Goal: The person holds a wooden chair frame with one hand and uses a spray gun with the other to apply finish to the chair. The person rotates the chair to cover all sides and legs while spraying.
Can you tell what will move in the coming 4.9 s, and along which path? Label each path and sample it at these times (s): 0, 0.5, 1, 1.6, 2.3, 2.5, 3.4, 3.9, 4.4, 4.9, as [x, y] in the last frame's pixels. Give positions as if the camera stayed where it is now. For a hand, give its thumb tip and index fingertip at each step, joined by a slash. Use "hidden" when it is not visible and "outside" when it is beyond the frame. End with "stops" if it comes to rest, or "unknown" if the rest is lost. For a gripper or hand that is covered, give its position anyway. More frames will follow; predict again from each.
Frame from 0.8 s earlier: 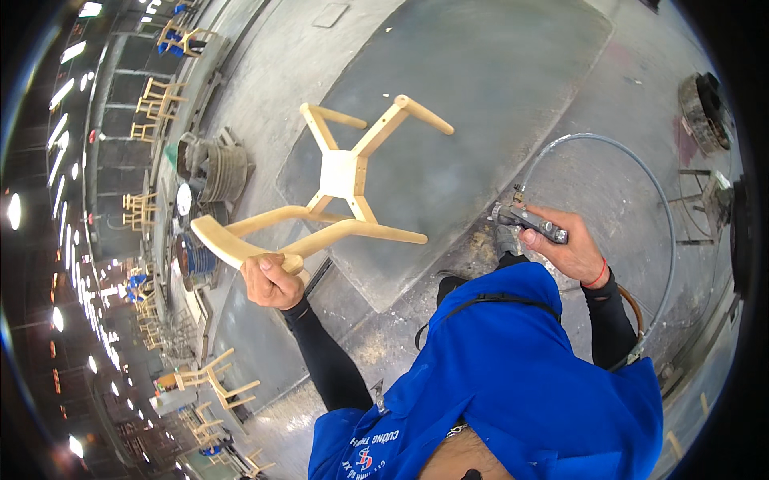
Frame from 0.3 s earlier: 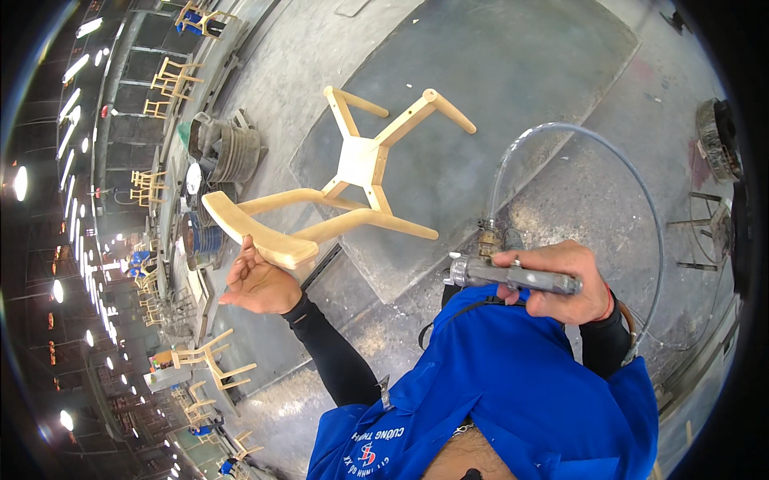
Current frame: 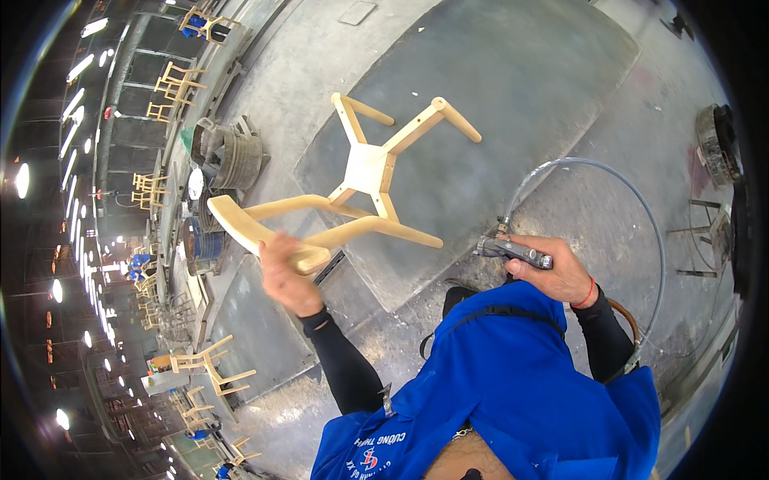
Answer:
wooden chair frame: [367, 172] [369, 165] [368, 163] [366, 167] [366, 167] [366, 167] [382, 158] [359, 148] [360, 140] [361, 136]
metal spray gun with hose: [512, 250] [431, 205] [465, 192] [543, 320] [480, 416] [286, 323] [573, 242] [538, 257] [564, 227] [545, 259]
left hand: [262, 272]/[291, 250] [282, 260]/[308, 252] [247, 305]/[257, 267] [241, 316]/[246, 293] [276, 299]/[284, 278] [296, 298]/[304, 279] [341, 221]/[321, 236] [210, 177]/[210, 182] [208, 165]/[209, 170] [208, 160]/[210, 164]
right hand: [508, 267]/[501, 241] [439, 224]/[423, 193] [474, 212]/[458, 183] [564, 390]/[547, 297] outside/[507, 374] [309, 397]/[290, 274] [568, 255]/[564, 234] [537, 280]/[535, 242] [559, 250]/[566, 212] [542, 283]/[543, 241]

